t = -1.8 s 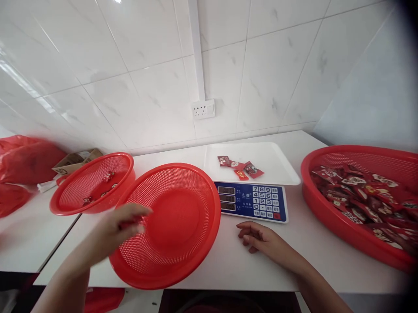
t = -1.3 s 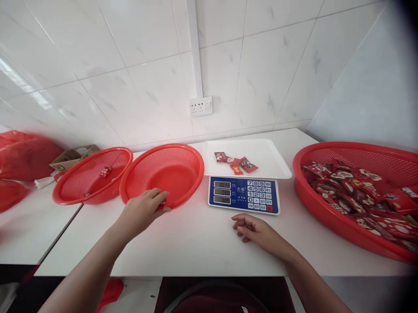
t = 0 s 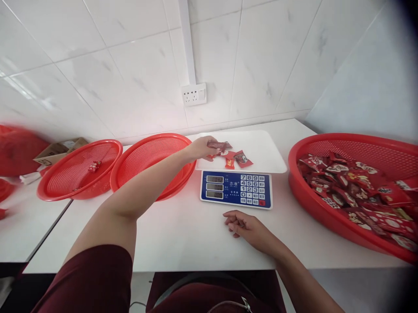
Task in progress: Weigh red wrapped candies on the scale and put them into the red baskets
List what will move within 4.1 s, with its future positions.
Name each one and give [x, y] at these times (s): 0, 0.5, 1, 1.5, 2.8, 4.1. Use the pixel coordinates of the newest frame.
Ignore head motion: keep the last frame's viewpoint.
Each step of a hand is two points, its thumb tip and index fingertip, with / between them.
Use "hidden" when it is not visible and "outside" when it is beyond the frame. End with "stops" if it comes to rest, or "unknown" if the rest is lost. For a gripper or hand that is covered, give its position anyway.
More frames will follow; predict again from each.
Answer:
bright red candy packet: hidden hidden [234, 246] [223, 228] [165, 178] [165, 178]
left hand: [220, 153]/[219, 147] [217, 147]/[213, 137] [243, 252]/[253, 245] [231, 232]/[232, 228] [233, 254]/[234, 252] [229, 240]/[236, 235]
right hand: [227, 226]/[222, 218] [227, 225]/[222, 218] [230, 226]/[223, 218] [224, 219]/[220, 218] [223, 213]/[232, 227] [244, 160]/[238, 155]

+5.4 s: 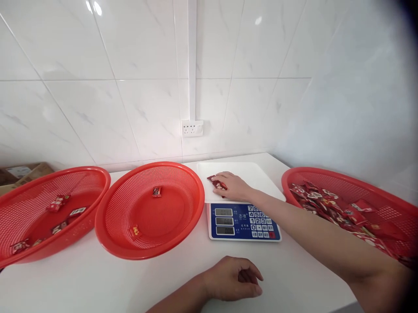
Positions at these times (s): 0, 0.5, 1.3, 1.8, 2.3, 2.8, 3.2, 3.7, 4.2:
dark red candy with white label: [218, 183] [222, 178] [137, 214] stops
red candy with white label: hidden hidden hidden hidden hidden hidden hidden [369, 181] [259, 167]
left hand: [263, 297]/[264, 284] [262, 298]/[265, 286] [262, 297]/[265, 285] [258, 289]/[261, 282] [269, 281]/[267, 278] [280, 230]/[277, 231] [254, 210]/[251, 211] [250, 205]/[248, 209] [320, 281]/[311, 275]
right hand: [213, 192]/[212, 180] [223, 182]/[218, 179] [208, 182]/[202, 177] [204, 178]/[198, 164] [328, 228]/[310, 201] [347, 210]/[347, 211] [342, 187]/[351, 194] [354, 174]/[356, 184] [250, 161]/[248, 165]

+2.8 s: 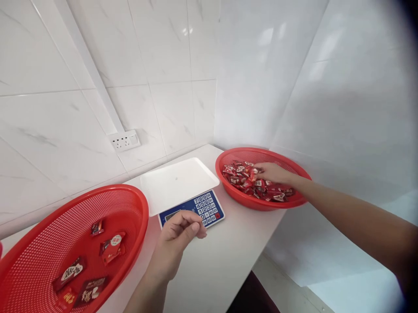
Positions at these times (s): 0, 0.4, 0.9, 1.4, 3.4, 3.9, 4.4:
red candy with white label: hidden hidden [254, 154] [185, 167] [161, 202] stops
left hand: [199, 221]/[201, 222] [177, 213]/[179, 214] [171, 211]/[175, 213] [209, 261]/[215, 253] [211, 255]/[214, 247] [211, 253]/[214, 245] [212, 252]/[214, 244]
right hand: [255, 176]/[255, 176] [248, 161]/[254, 163] [250, 149]/[253, 156] [182, 162]/[183, 165] [250, 186]/[238, 177] unknown

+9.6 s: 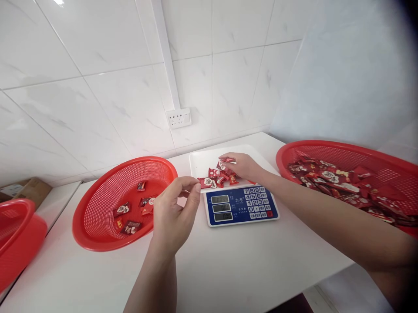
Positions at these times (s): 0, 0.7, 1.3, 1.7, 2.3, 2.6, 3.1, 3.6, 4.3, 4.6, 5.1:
few red candy packets: [227, 162] [260, 159] [262, 207] [263, 180] [243, 177] [232, 173] stops
left hand: [196, 185]/[199, 186] [196, 186]/[197, 186] [193, 185]/[198, 185] [197, 185]/[198, 185] [198, 188]/[201, 188] [200, 189]/[202, 189] [172, 204]/[194, 199] [178, 200]/[196, 195] [183, 198]/[204, 193] [184, 198]/[205, 194] [186, 201]/[207, 194]
right hand: [223, 163]/[218, 160] [249, 160]/[247, 159] [255, 208]/[250, 204] [258, 182]/[254, 174] [242, 179]/[237, 173] [229, 172]/[226, 169] [260, 208]/[253, 214] [238, 222]/[239, 231] [239, 215]/[240, 225] [238, 215]/[239, 225] [235, 215]/[238, 225]

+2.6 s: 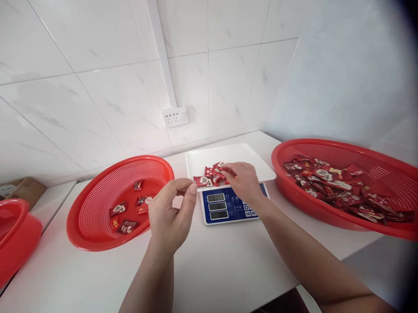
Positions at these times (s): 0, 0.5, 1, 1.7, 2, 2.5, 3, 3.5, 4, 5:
left hand: [193, 188]/[196, 188] [163, 203]/[186, 198] [170, 199]/[189, 194] [174, 197]/[196, 192] [175, 198]/[197, 193] [177, 200]/[199, 193] [179, 202]/[201, 194] [176, 203]/[201, 195] [179, 204]/[204, 197] [215, 191]/[210, 184]
right hand: [225, 171]/[221, 168] [254, 206]/[247, 212] [232, 220]/[233, 229] [234, 214]/[235, 223] [233, 213]/[234, 223] stops

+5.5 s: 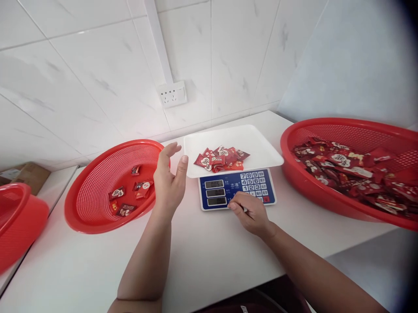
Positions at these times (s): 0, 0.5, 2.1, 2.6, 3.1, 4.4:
red mesh basket: [18, 226] [18, 226] hidden [96, 268] hidden [133, 195]
right hand: [231, 202]/[232, 213] [230, 204]/[232, 213] [231, 208]/[237, 221] [230, 205]/[236, 219] [228, 206]/[235, 220] [205, 263]/[205, 261]

